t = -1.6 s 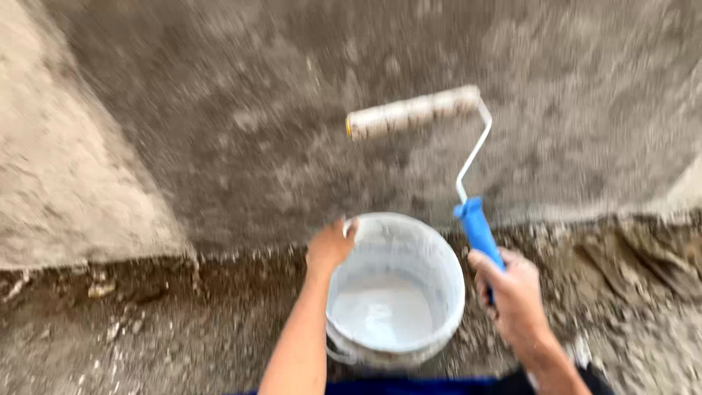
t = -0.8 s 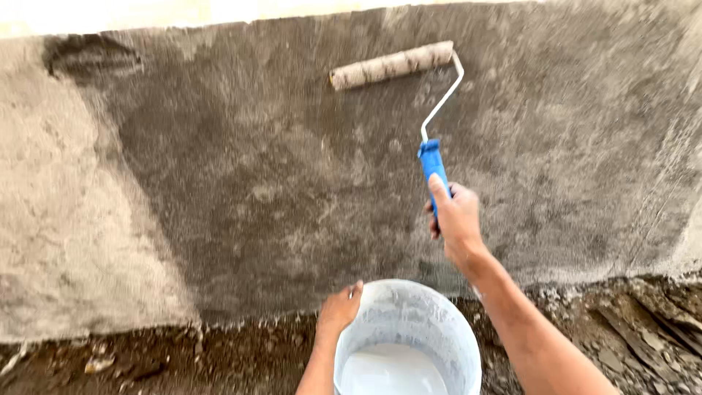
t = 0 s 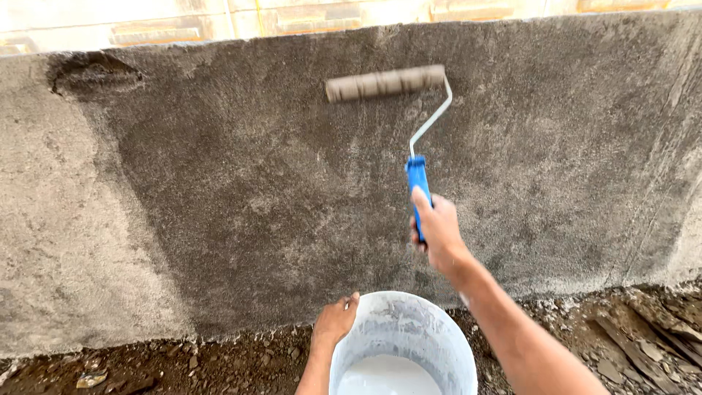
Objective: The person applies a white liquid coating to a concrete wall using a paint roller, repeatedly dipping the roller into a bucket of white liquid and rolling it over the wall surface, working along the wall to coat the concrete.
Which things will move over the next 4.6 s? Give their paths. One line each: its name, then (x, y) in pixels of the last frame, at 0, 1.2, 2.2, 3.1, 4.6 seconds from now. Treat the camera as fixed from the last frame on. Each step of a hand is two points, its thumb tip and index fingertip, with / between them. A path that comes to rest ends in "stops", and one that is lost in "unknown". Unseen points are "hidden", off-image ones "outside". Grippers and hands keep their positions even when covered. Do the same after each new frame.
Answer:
paint roller with blue handle: (417, 138) (401, 99) (436, 169) (438, 252) (416, 196)
right hand: (416, 191)/(414, 208) (399, 149)/(397, 154) (434, 216)/(432, 235) (439, 295)/(436, 311) (415, 245)/(423, 266)

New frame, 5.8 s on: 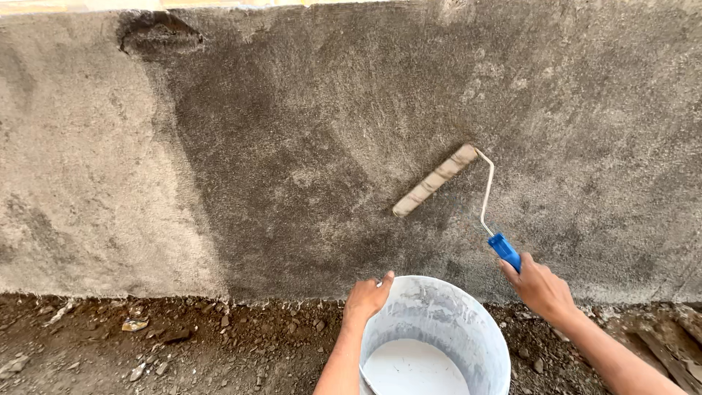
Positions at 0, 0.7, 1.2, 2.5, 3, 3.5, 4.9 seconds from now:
paint roller with blue handle: (484, 205) (367, 130) (448, 201) (379, 216) (348, 228) (305, 244) hidden
left hand: (394, 270)/(378, 286) (390, 269)/(377, 288) (395, 266)/(375, 277) (383, 252)/(378, 251) (392, 278)/(382, 274) (344, 302)/(332, 298) unknown
right hand: (501, 262)/(523, 273) (390, 188)/(411, 190) (474, 255)/(494, 256) (391, 268)/(412, 281) (396, 267)/(387, 303) (484, 294)/(491, 290) (454, 305)/(470, 296)

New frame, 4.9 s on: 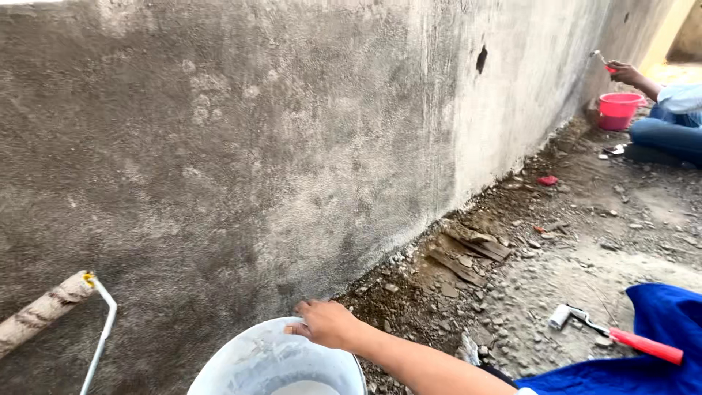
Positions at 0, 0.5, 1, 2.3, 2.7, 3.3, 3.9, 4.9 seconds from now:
paint roller with blue handle: hidden hidden (90, 386) (61, 378) outside outside outside outside
right hand: (286, 331)/(299, 310) (280, 334)/(302, 316) (286, 333)/(296, 322) (290, 327)/(303, 305) (290, 325)/(303, 307) (280, 325)/(295, 301) (276, 326)/(289, 300) (276, 323)/(289, 298)

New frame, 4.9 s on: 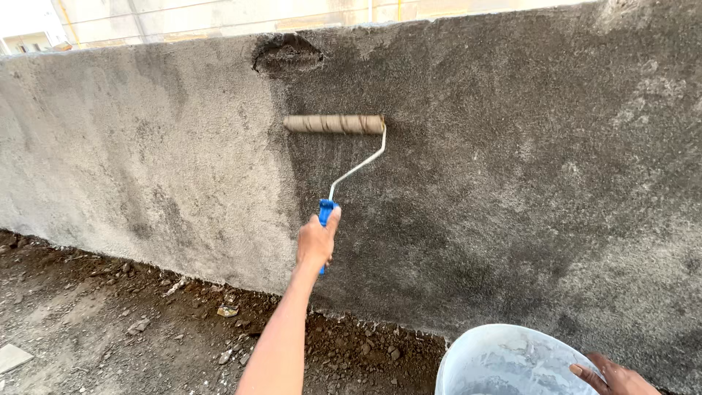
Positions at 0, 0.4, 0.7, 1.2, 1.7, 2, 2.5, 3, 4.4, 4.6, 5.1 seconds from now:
paint roller with blue handle: (336, 182) (333, 189) (337, 258) (315, 181) (332, 268) (334, 297) (308, 192) (363, 303) (372, 302) (341, 289) (367, 302)
left hand: (339, 207)/(330, 231) (336, 216)/(329, 239) (338, 279)/(330, 302) (319, 209)/(310, 234) (335, 291)/(330, 313) (336, 316)/(326, 343) (313, 220)/(310, 242) (369, 323)/(369, 348) (380, 319)/(390, 345) (358, 303)/(369, 327) (378, 314)/(397, 337)
right hand: (555, 357)/(576, 344) (557, 360)/(578, 349) (558, 361)/(572, 343) (555, 356)/(576, 346) (555, 358)/(579, 348) (559, 361)/(582, 353) (556, 358)/(574, 347) (559, 359)/(580, 348) (572, 365)/(595, 368) (572, 364)/(599, 368) (566, 360)/(591, 365)

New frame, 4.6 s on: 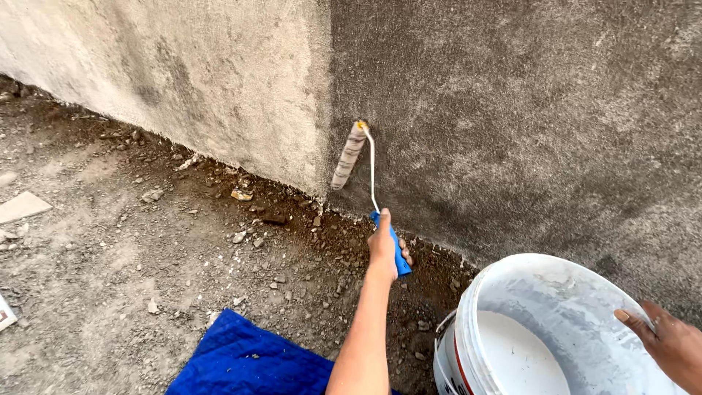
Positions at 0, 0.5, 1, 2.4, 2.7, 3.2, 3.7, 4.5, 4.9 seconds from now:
paint roller with blue handle: (372, 189) (398, 208) (364, 202) (362, 202) (388, 215) (343, 198) (410, 222) (415, 220) (487, 191)
left hand: (389, 207)/(396, 233) (409, 222)/(424, 247) (378, 208)/(397, 231) (379, 212)/(390, 233) (405, 226)/(416, 250) (359, 203)/(373, 225) (427, 236)/(436, 261) (425, 252)/(423, 276) (488, 243)/(473, 263)
right hand: (609, 305)/(634, 313) (604, 301)/(627, 309) (604, 303)/(623, 307) (613, 309)/(631, 313) (601, 297)/(615, 303) (612, 307)/(634, 313) (613, 310)/(650, 309) (611, 310)/(630, 308) (615, 312)/(633, 297)

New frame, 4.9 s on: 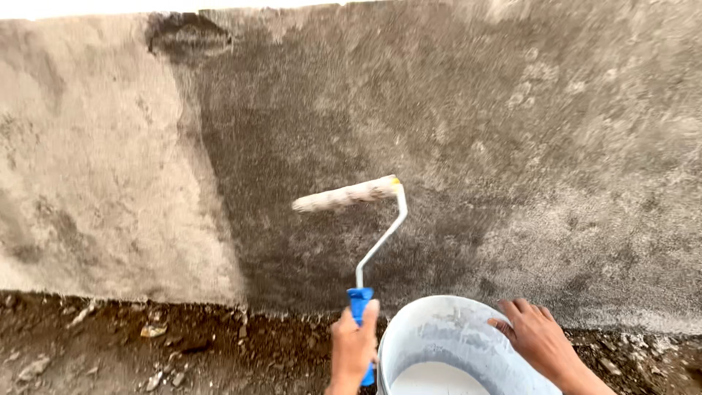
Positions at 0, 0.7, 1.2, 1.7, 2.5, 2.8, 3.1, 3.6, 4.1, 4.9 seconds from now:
paint roller with blue handle: (362, 261) (447, 213) (463, 238) (429, 116) (495, 206) (521, 85) (525, 152) (556, 172) (617, 108) (631, 85)
left hand: (374, 304)/(371, 326) (469, 255)/(452, 269) (399, 296)/(375, 304) (404, 302)/(378, 312) (404, 300)/(375, 307) (403, 301)/(375, 309) (402, 300)/(374, 311) (402, 298)/(375, 311) (409, 295)/(376, 310) (402, 302)/(375, 314)
right hand: (491, 326)/(500, 308) (452, 307)/(452, 282) (465, 310)/(476, 294) (440, 195)/(456, 163) (493, 278)/(507, 257) (510, 167)/(526, 143) (518, 228)/(533, 203) (538, 241)/(553, 221) (599, 187)/(606, 163) (627, 164)/(622, 147)

